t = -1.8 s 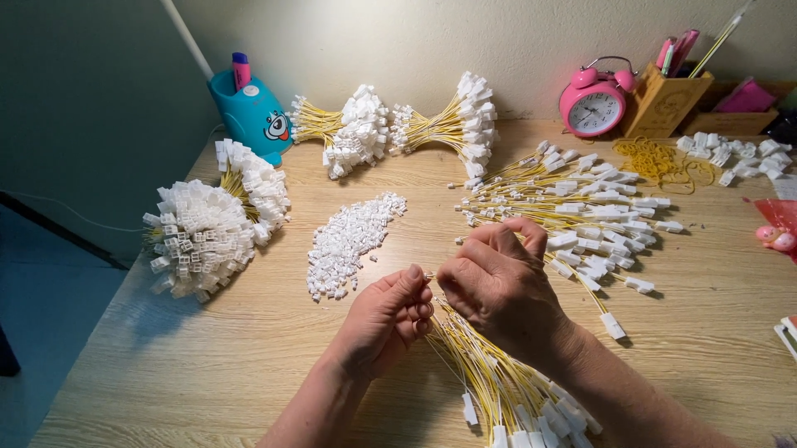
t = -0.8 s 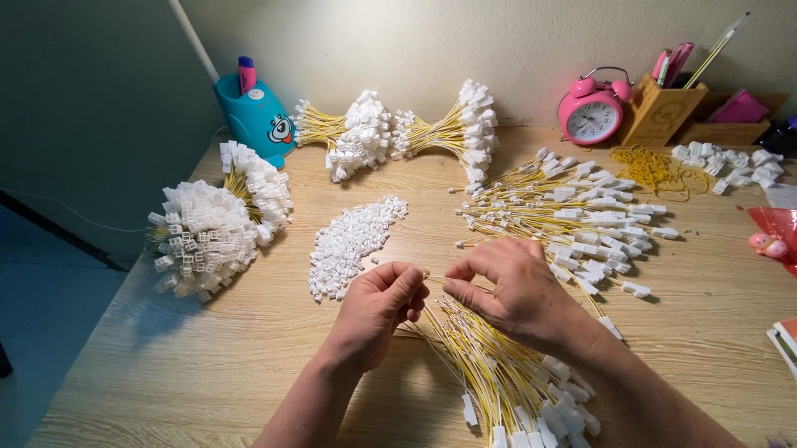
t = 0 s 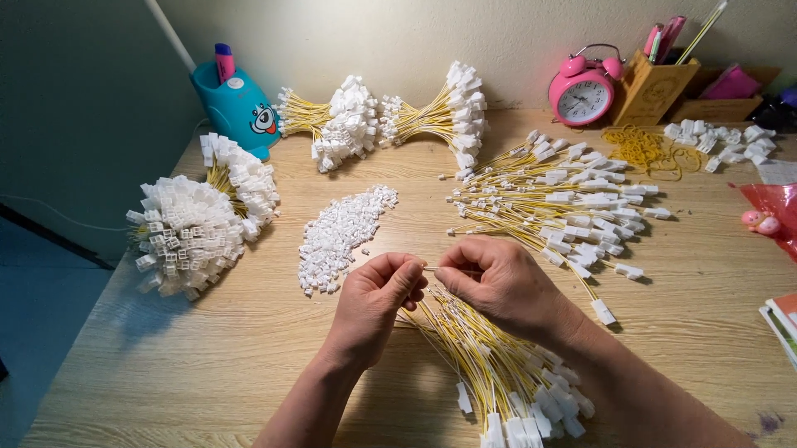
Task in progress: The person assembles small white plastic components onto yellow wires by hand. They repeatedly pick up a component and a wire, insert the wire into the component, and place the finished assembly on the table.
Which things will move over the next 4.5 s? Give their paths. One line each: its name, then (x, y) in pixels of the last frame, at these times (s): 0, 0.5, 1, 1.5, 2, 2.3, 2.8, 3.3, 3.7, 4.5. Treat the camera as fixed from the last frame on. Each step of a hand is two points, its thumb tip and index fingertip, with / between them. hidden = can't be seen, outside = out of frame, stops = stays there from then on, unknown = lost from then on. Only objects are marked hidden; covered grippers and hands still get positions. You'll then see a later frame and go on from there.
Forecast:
yellow wire pair with white plug: hidden hidden hidden (430, 247) (400, 249) (422, 272) (434, 264) (422, 267) (414, 261) (427, 261)
left hand: (419, 265)/(421, 271) (376, 245)/(380, 231) (376, 247)/(383, 237) (333, 224)/(344, 215) (434, 271)/(431, 286) (404, 256)/(408, 263) (372, 242)/(379, 248) (392, 249)/(396, 259) (409, 257)/(410, 267) (355, 241)/(353, 235)
right hand: (439, 273)/(447, 284) (463, 358)/(472, 356) (454, 400)/(488, 388) (473, 314)/(493, 325) (448, 305)/(465, 314) (464, 303)/(482, 311) (491, 287)/(504, 300) (435, 264)/(432, 264) (416, 264)/(420, 273) (432, 264)/(435, 265)

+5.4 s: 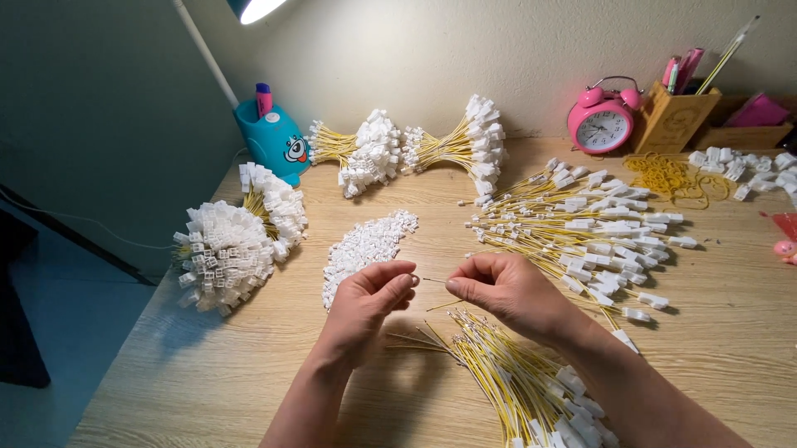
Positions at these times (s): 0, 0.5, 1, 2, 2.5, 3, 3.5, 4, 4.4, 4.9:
yellow wire pair with white plug: (442, 283) (443, 285) (449, 287) (452, 297) (450, 308) (449, 310) (449, 309) (451, 308) (447, 299) (441, 302)
small white plastic connector: (413, 280) (423, 285) (429, 291) (431, 300) (434, 315) (433, 312) (435, 312) (437, 313) (434, 301) (427, 295)
left hand: (412, 279)/(413, 266) (420, 289)/(420, 270) (422, 290)/(425, 272) (425, 298)/(427, 277) (429, 311)/(432, 288) (426, 309)/(427, 282) (427, 309)/(428, 281) (430, 311)/(430, 284) (428, 303)/(432, 291) (419, 297)/(424, 285)
right hand: (447, 286)/(447, 287) (451, 287)/(455, 297) (455, 289)/(458, 296) (460, 298)/(459, 306) (457, 304)/(460, 307) (452, 307)/(462, 312) (450, 308)/(462, 312) (449, 309)/(453, 312) (453, 301)/(455, 308) (442, 313)/(444, 316)

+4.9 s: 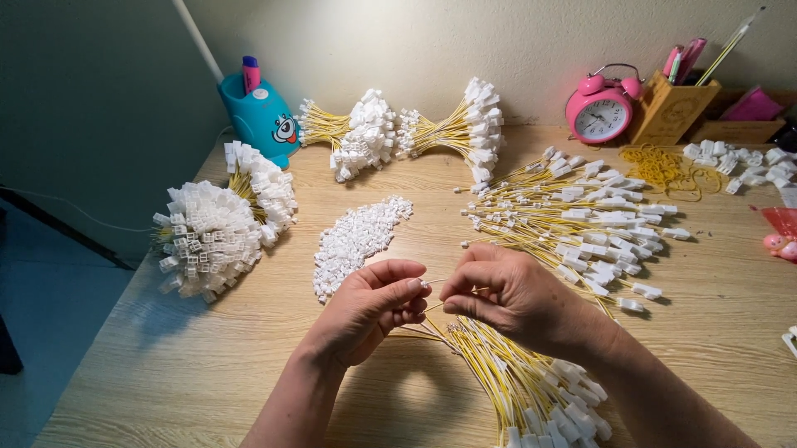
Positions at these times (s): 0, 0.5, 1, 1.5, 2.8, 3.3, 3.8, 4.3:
yellow wire pair with white plug: (441, 291) (449, 282) (449, 282) (448, 285) (447, 292) (446, 295) (445, 295) (466, 268)
small white plastic connector: (425, 284) (426, 287) (427, 288) (425, 291) (429, 295) (430, 299) (432, 298) (449, 269)
left hand: (417, 285)/(422, 273) (419, 288)/(424, 269) (419, 292)/(422, 269) (420, 293)/(422, 270) (422, 296)/(427, 276) (423, 300)/(430, 277) (425, 300)/(430, 278) (420, 287)/(423, 264)
right hand: (443, 302)/(445, 305) (453, 288)/(461, 293) (452, 286)/(461, 289) (454, 288)/(459, 293) (449, 290)/(457, 294) (450, 289)/(460, 294) (447, 287)/(457, 296) (467, 270)/(472, 269)

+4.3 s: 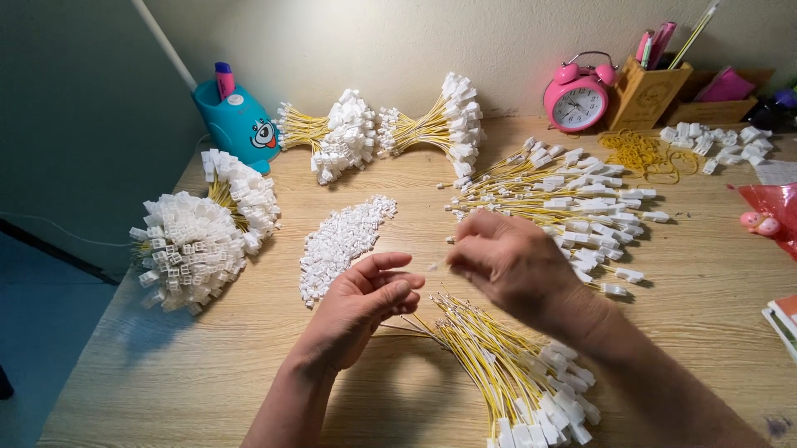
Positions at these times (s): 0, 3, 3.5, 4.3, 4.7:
yellow wire pair with white plug: hidden (546, 269) (466, 268) (470, 274) (443, 279)
left hand: (405, 286)/(407, 262) (532, 305)/(538, 275) (408, 273)/(415, 262) (460, 276)/(460, 274) (460, 284)/(460, 275)
right hand: (450, 266)/(454, 265) (597, 341)/(614, 317) (508, 277)/(513, 241) (482, 299)/(477, 239) (480, 293)/(460, 261)

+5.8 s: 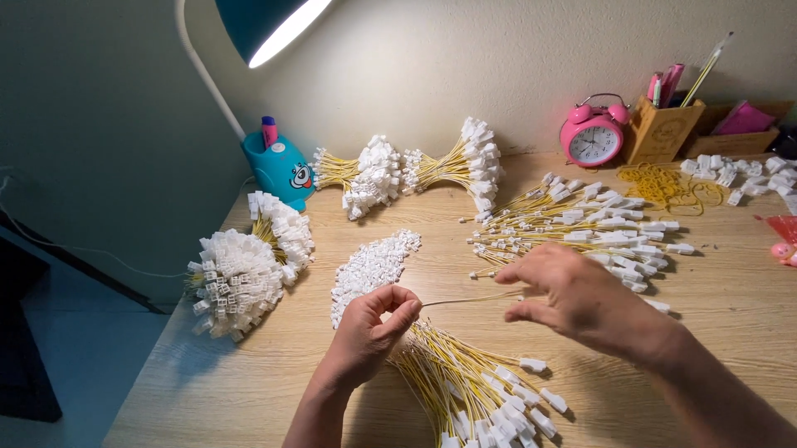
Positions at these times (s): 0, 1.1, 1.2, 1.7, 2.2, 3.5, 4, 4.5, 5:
left hand: (417, 304)/(417, 316) (415, 294)/(420, 286) (385, 268)/(383, 257) (402, 267)/(403, 270) (418, 285)/(415, 281) (442, 308)/(440, 300) (446, 310)/(438, 295) stops
right hand: (508, 320)/(497, 280) (472, 296)/(478, 310) (471, 299)/(477, 312) (469, 305)/(476, 315) (469, 305)/(471, 308) (472, 305)/(479, 319) stops

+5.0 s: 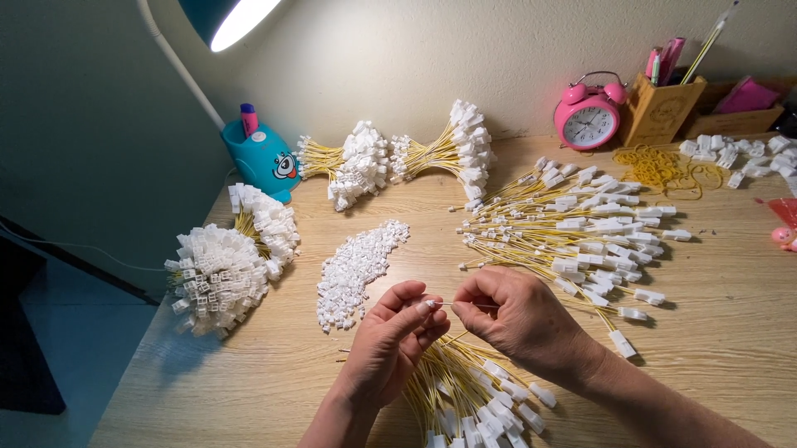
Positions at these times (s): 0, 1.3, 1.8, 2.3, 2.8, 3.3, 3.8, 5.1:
yellow wire pair with white plug: (452, 304) (452, 304) (453, 303) (454, 303) (454, 306) (453, 309) (454, 306) (453, 284)
small white plastic connector: (431, 304) (432, 305) (432, 305) (433, 306) (436, 305) (439, 307) (441, 307) (446, 283)
left hand: (431, 308)/(421, 290) (430, 310)/(422, 291) (431, 309)/(421, 291) (431, 310)/(423, 292) (434, 309)/(426, 294) (437, 312)/(429, 294) (435, 308)/(429, 292) (437, 284)/(432, 268)
right hand: (457, 306)/(463, 314) (457, 305)/(466, 314) (459, 305)/(466, 313) (461, 304)/(470, 313) (459, 306)/(466, 315) (461, 309)/(467, 314) (457, 307)/(464, 312) (455, 286)/(457, 283)

